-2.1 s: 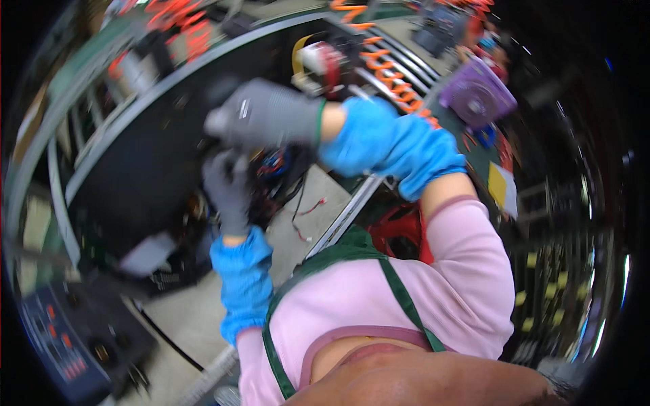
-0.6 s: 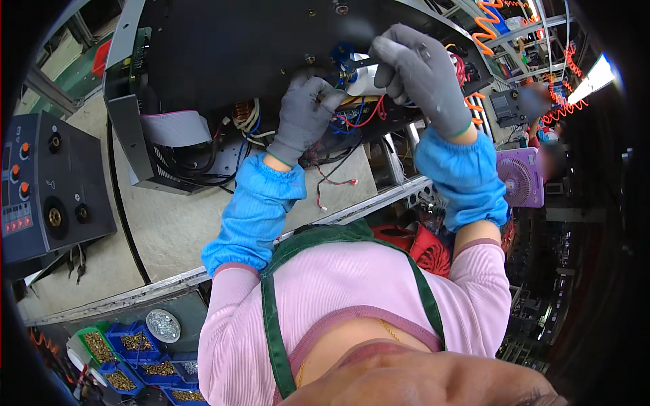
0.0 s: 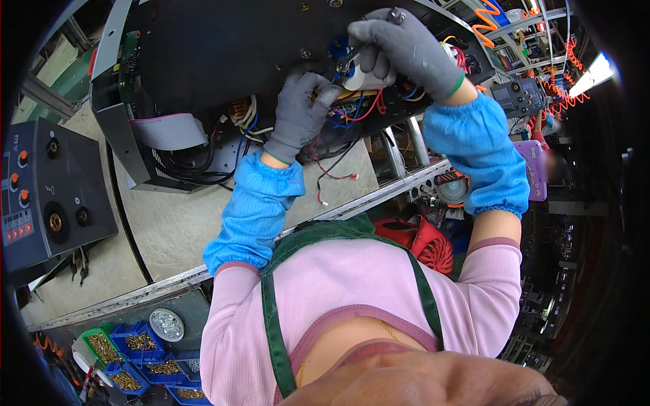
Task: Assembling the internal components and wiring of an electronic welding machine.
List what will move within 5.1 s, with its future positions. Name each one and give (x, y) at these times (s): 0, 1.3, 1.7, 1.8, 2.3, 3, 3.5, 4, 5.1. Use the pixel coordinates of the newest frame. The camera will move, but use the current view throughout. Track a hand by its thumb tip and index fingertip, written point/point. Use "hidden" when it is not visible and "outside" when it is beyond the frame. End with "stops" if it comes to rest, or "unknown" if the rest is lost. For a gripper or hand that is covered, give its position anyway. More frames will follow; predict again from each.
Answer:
small steel combination wrench: (362, 47) (363, 53) (363, 71) (363, 75) (363, 96) (357, 67) (353, 46) hidden hidden
left hand: (340, 94)/(327, 89) (340, 93)/(328, 88) (351, 81)/(341, 78) (355, 77)/(344, 73) (346, 71)/(333, 67) (338, 84)/(330, 80) (332, 89)/(321, 87) stops
right hand: (353, 31)/(355, 48) (363, 26)/(356, 48) (364, 54)/(358, 46) (367, 62)/(359, 48) (365, 110)/(359, 100) (383, 32)/(373, 34) (349, 26)/(348, 38) (362, 102)/(367, 103) (357, 24)/(362, 44)

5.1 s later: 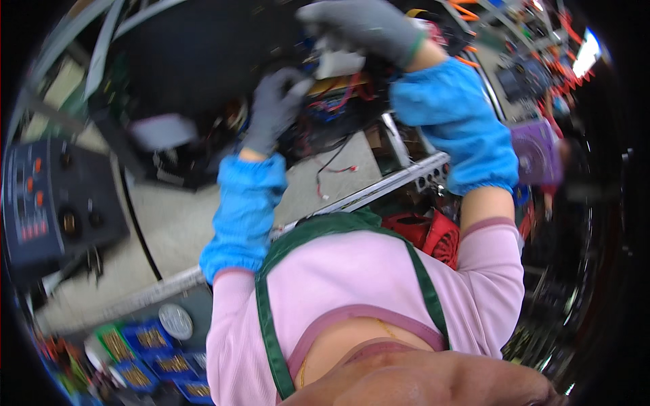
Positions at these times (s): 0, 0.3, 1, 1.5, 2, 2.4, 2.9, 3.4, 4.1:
small steel combination wrench: hidden (302, 81) (320, 56) (322, 33) (310, 51) (330, 103) (312, 53) (308, 59) (316, 78)
left hand: (309, 82)/(302, 82) (284, 92)/(283, 84) (294, 85)/(290, 87) (291, 87)/(285, 88) (306, 84)/(299, 84) (306, 85)/(299, 82) (312, 83)/(299, 81) stops
right hand: (304, 16)/(316, 33) (283, 106)/(299, 99) (296, 60)/(303, 70) (298, 47)/(303, 60) (307, 16)/(319, 37) (302, 94)/(305, 88) (310, 10)/(323, 37) (301, 12)/(319, 37) (310, 97)/(310, 88)

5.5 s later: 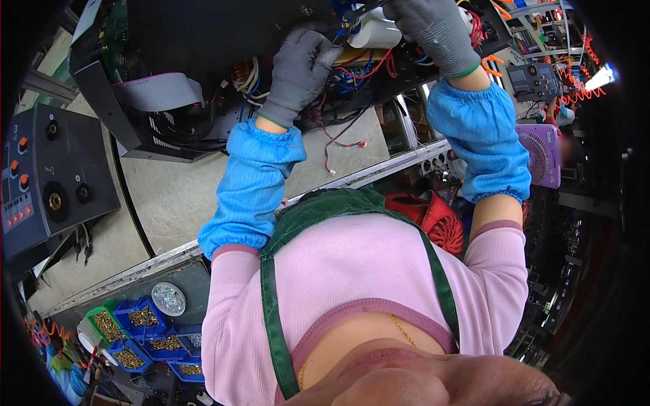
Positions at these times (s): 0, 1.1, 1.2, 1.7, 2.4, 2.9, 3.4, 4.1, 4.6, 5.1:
small steel combination wrench: (370, 8) (374, 10) (369, 11) (350, 55) (368, 7) (366, 41) (366, 15) (362, 28) (359, 37) (363, 38)
left hand: (341, 51)/(324, 47) (339, 52)/(324, 49) (343, 52)/(328, 47) (338, 51)/(326, 47) (341, 52)/(326, 47) (341, 51)/(326, 47) (341, 51)/(324, 49) (343, 50)/(322, 51) (344, 49)/(325, 49) (327, 54)/(317, 48)
right hand: outside outside/(367, 6) outside/(366, 5) (361, 51)/(364, 40) outside (417, 28)/(383, 50) outside/(393, 3) (391, 19)/(364, 33) (394, 69)/(370, 72) (392, 77)/(371, 76)

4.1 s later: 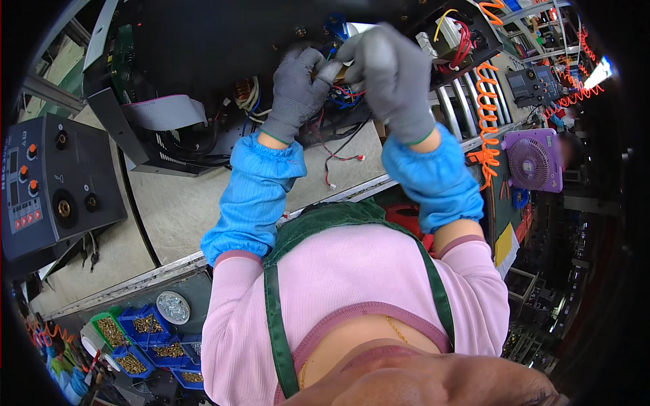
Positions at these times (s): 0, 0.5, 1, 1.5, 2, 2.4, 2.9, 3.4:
small steel combination wrench: (355, 47) (353, 56) (355, 58) (426, 76) (406, 64) (404, 64) (394, 58) (387, 53)
left hand: (341, 67)/(321, 68) (342, 66)/(324, 67) (326, 71)/(316, 65) (347, 85)/(343, 80) (354, 79)/(335, 88) (356, 87)/(345, 82) (349, 84)/(339, 78) (363, 71)/(350, 69)
right hand: (380, 38)/(358, 51) (385, 86)/(365, 89) (383, 95)/(365, 94) (456, 100)/(425, 97) (405, 96)/(398, 91) (405, 99)/(394, 95) (402, 66)/(402, 55) (385, 51)/(373, 47)

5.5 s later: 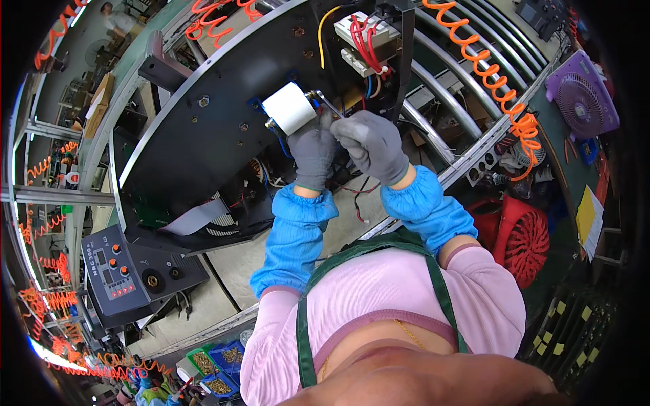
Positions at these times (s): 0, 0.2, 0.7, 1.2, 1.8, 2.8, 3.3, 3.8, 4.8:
small steel combination wrench: (333, 110) (333, 111) (307, 89) (335, 114) (312, 88) (327, 92) (339, 66) (336, 107) (316, 81)
right hand: (340, 137)/(337, 125) (334, 147)/(335, 131) (305, 79)/(302, 60) (343, 148)/(334, 139) (308, 76)/(310, 59) (333, 110)/(338, 93) (300, 75)/(298, 61) (336, 139)/(339, 119) (320, 77)/(321, 60)

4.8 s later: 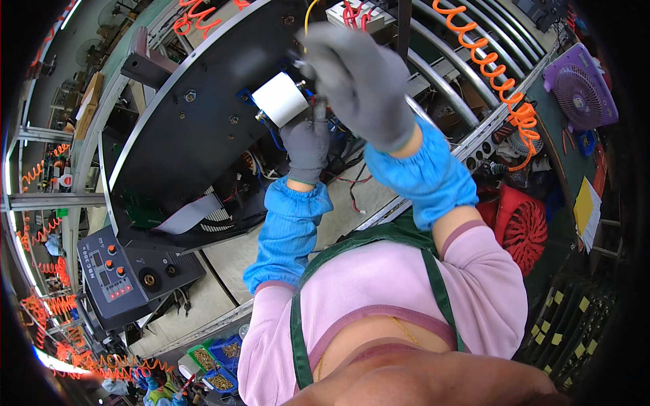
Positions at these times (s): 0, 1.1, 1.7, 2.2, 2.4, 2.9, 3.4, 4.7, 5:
small steel combination wrench: (305, 69) (316, 89) (326, 81) (324, 101) (324, 101) (316, 94) (300, 68) hidden (301, 72)
right hand: (308, 65)/(309, 48) (325, 109)/(320, 96) (340, 101)/(337, 82) (334, 134)/(323, 122) (334, 139)/(327, 122) (314, 118)/(310, 109) (305, 62)/(301, 40) (265, 61)/(256, 43) (290, 64)/(282, 39)

